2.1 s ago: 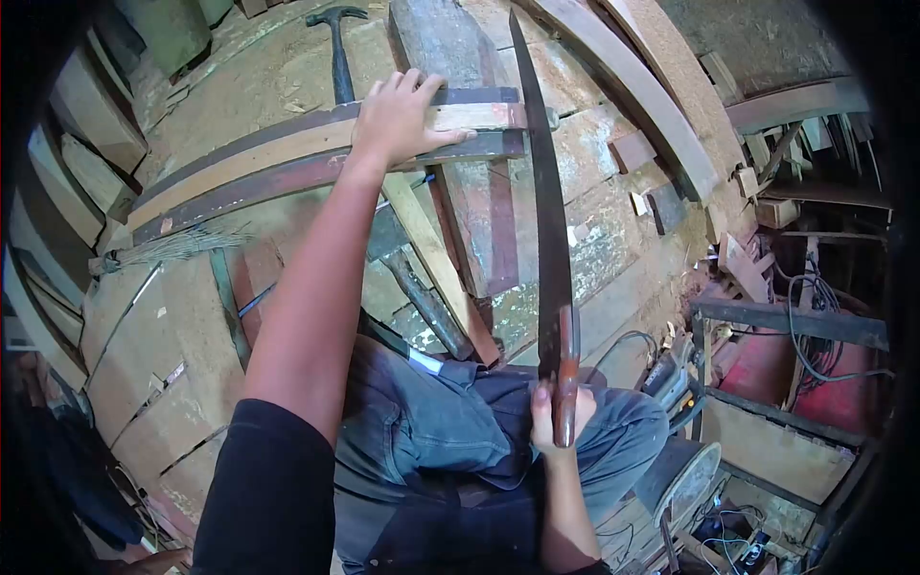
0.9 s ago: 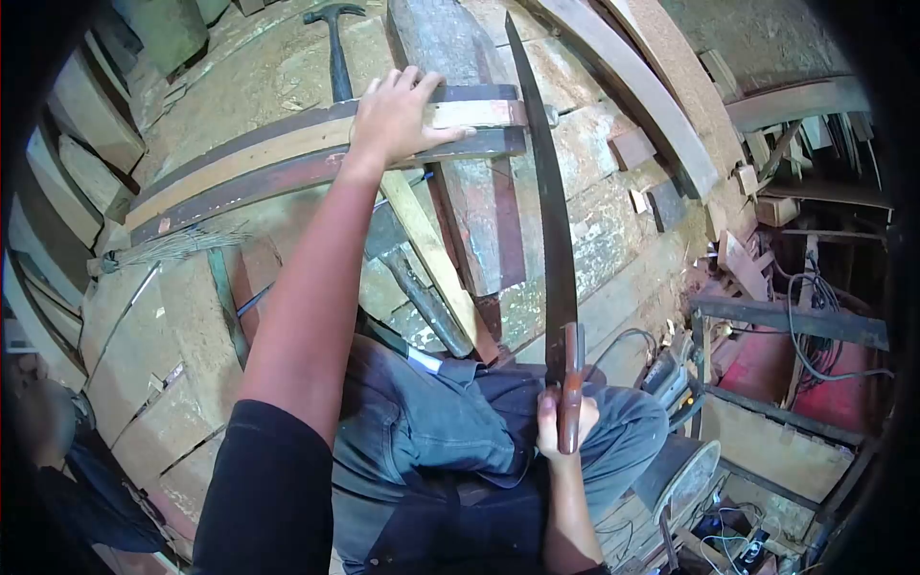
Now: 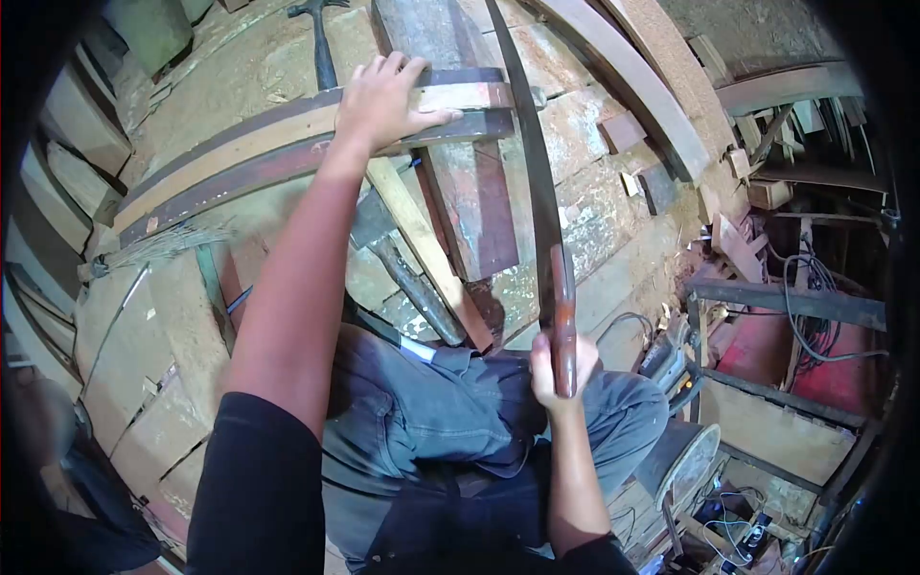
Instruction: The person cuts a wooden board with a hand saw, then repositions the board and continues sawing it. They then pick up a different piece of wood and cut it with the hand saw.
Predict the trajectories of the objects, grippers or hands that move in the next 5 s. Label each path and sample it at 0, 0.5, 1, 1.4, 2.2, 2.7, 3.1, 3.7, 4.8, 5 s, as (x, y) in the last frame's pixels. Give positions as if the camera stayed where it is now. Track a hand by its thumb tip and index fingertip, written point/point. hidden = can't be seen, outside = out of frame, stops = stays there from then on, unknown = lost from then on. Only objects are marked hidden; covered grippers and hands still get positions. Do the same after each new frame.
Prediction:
hand saw with reddish wooden handle: (542, 194) (546, 227) (550, 234) (550, 205) (552, 227) (539, 151) (539, 143) (551, 234) (551, 137) (538, 240)
curved wooden board with dark and light strips: (308, 137) (303, 131) (305, 130) (303, 130) (306, 129) (303, 128) (301, 127) (299, 130) (334, 120) (336, 118)
right hand: (535, 339)/(541, 347) (538, 369)/(542, 371) (540, 377)/(545, 384) (545, 352)/(548, 358) (546, 375)/(551, 378) (533, 300)/(540, 312) (541, 305)/(546, 321) (550, 382)/(554, 381) (545, 277)/(549, 282) (545, 413)/(549, 405)

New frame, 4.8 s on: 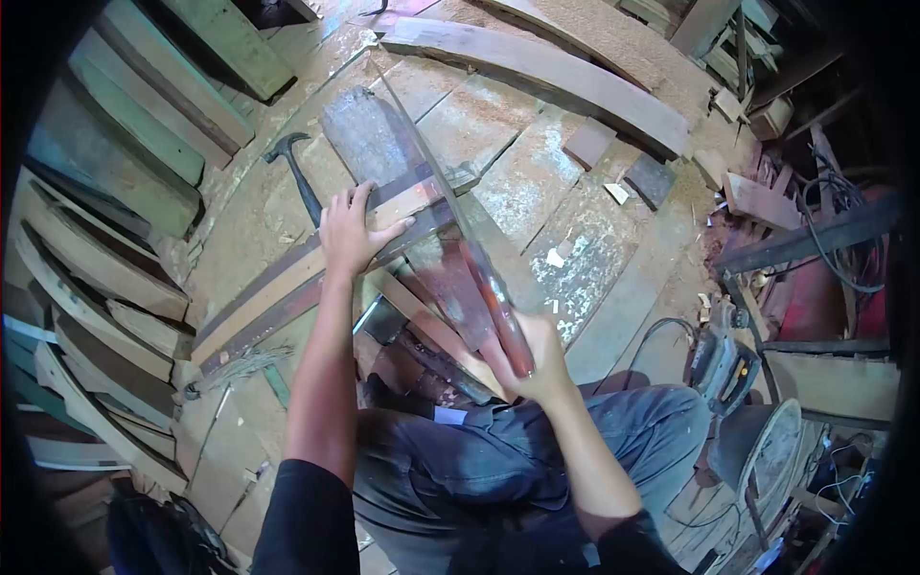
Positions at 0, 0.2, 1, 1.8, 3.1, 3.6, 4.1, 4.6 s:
hand saw with reddish wooden handle: (463, 223) (496, 309) (498, 292) (505, 279) (668, 202) (595, 200) (481, 224) (505, 294)
left hand: (408, 223)/(372, 185) (408, 222)/(371, 185) (403, 219)/(373, 185) (407, 220)/(368, 185) (419, 205)/(409, 185) (488, 270)/(495, 247) (399, 182)/(388, 175) (397, 183)/(381, 175)
right hand: (496, 345)/(503, 348) (533, 457)/(535, 449) (535, 431)/(541, 427) (541, 412)/(551, 417) (663, 309)/(664, 326) (609, 325)/(614, 335) (523, 349)/(535, 359) (530, 443)/(541, 449)

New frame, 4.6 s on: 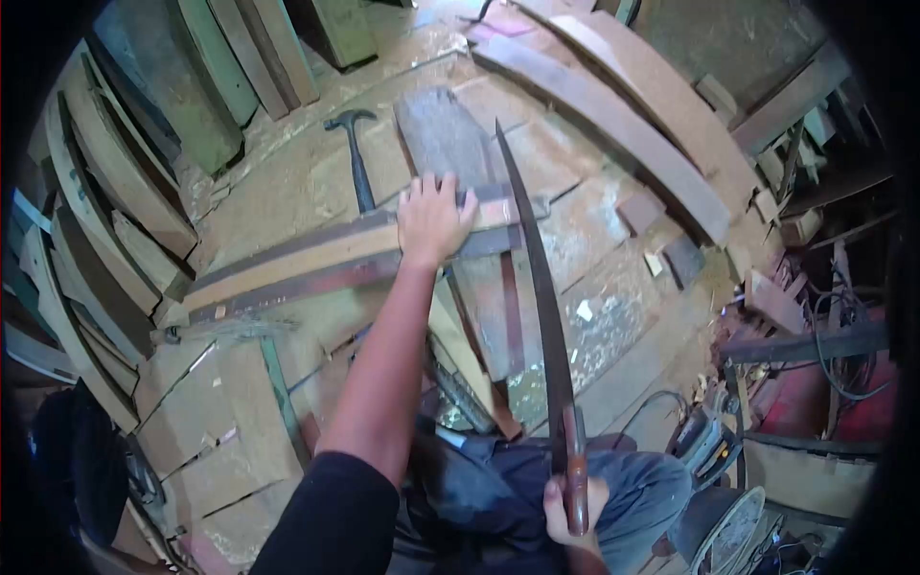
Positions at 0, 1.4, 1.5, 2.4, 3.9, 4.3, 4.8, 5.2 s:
hand saw with reddish wooden handle: (552, 333) (536, 292) (530, 272) (551, 357) (535, 277) (535, 282) (544, 338) (544, 346)
curved wooden board with dark and light strips: (352, 252) (336, 246) (331, 239) (339, 275) (348, 288) stops
left hand: (469, 194)/(452, 180) (467, 184)/(444, 171) (466, 176)/(442, 167) (478, 221)/(454, 208) (481, 232)/(459, 217) stops
right hand: (543, 480)/(550, 488) (521, 458)/(530, 466) (521, 426)/(531, 435) (541, 505)/(550, 504) (525, 415)/(532, 430) (521, 424)/(527, 436) (528, 452)/(534, 460) (527, 457)/(534, 458)

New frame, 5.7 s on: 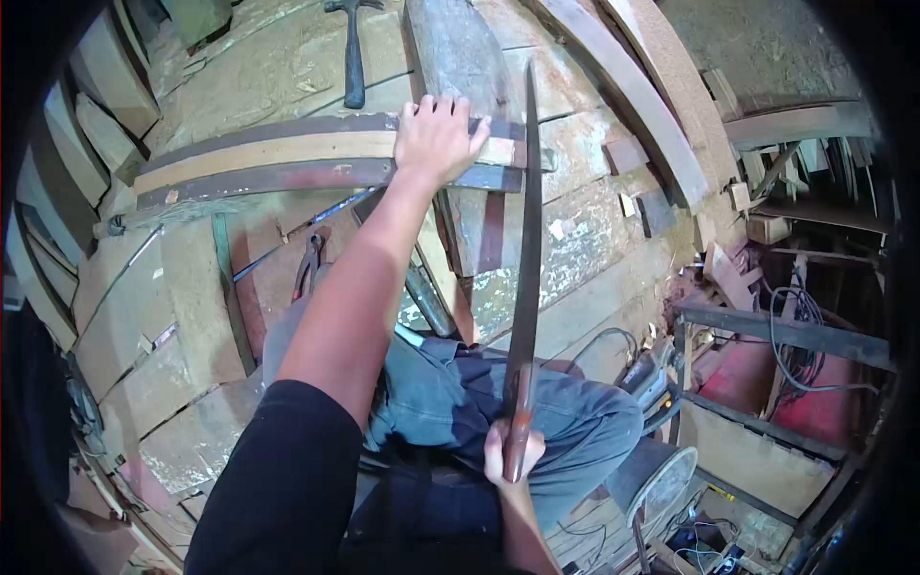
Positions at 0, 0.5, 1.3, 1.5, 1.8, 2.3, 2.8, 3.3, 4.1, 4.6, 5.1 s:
hand saw with reddish wooden handle: (528, 287) (536, 184) (534, 201) (532, 238) (542, 144) (542, 197) (635, 89) (657, 253) (648, 256) stops
curved wooden board with dark and light strips: (325, 151) (328, 144) (333, 146) (338, 144) (338, 143) (349, 144) (354, 141) (356, 139) (347, 155) (357, 188) (349, 160)
left hand: (485, 122)/(459, 104) (483, 112)/(455, 100) (483, 112)/(458, 96) (482, 111)/(457, 98) (480, 112)/(455, 98) (482, 112)/(458, 100) (478, 113)/(454, 101) (466, 141)/(437, 104) (448, 183)/(429, 117) (434, 201)/(436, 161) (460, 184)/(437, 125)
right hand: (489, 406)/(497, 393) (508, 325)/(513, 334) (506, 336)/(513, 349) (502, 366)/(508, 374) (514, 284)/(517, 298) (520, 325)/(524, 334) (612, 152)/(601, 169) (635, 327)/(632, 340) (618, 321)/(614, 332) (613, 314)/(610, 322) (625, 318)/(618, 319)

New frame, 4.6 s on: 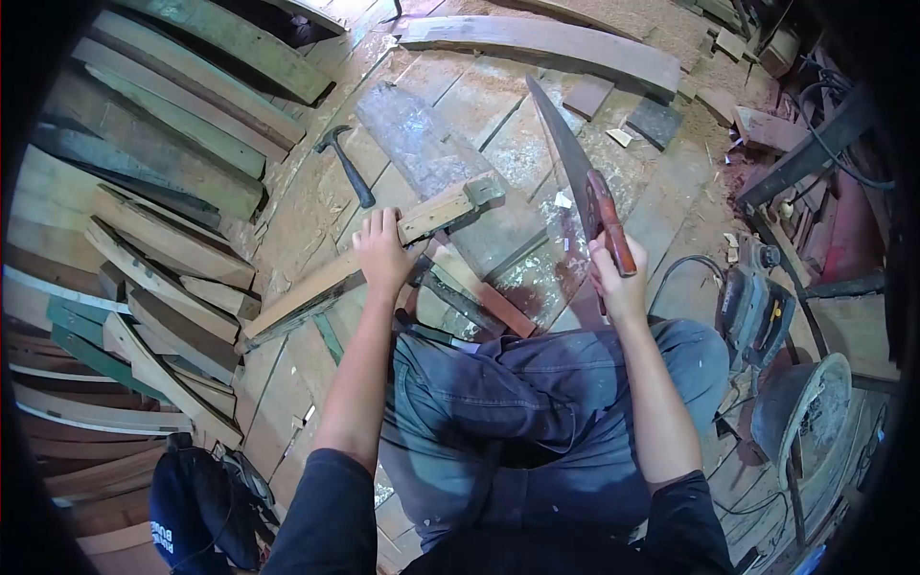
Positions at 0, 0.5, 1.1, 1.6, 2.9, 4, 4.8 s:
hand saw with reddish wooden handle: (579, 172) (576, 171) (448, 186) (502, 264) (504, 269) (503, 266) (483, 235)
curved wooden board with dark and light strips: (359, 259) (348, 246) (336, 231) (336, 229) (340, 235) stops
left hand: (422, 240)/(397, 216) (427, 219)/(390, 193) (417, 195)/(380, 167) (417, 196)/(383, 165) (416, 201)/(388, 172) (416, 206)/(388, 169) (418, 209)/(387, 169)
right hand: (590, 243)/(596, 253) (593, 240)/(594, 245) (480, 282)/(486, 267) (530, 393)/(538, 390) (533, 411)/(548, 416) (528, 397)/(539, 401) (518, 358)/(528, 365)

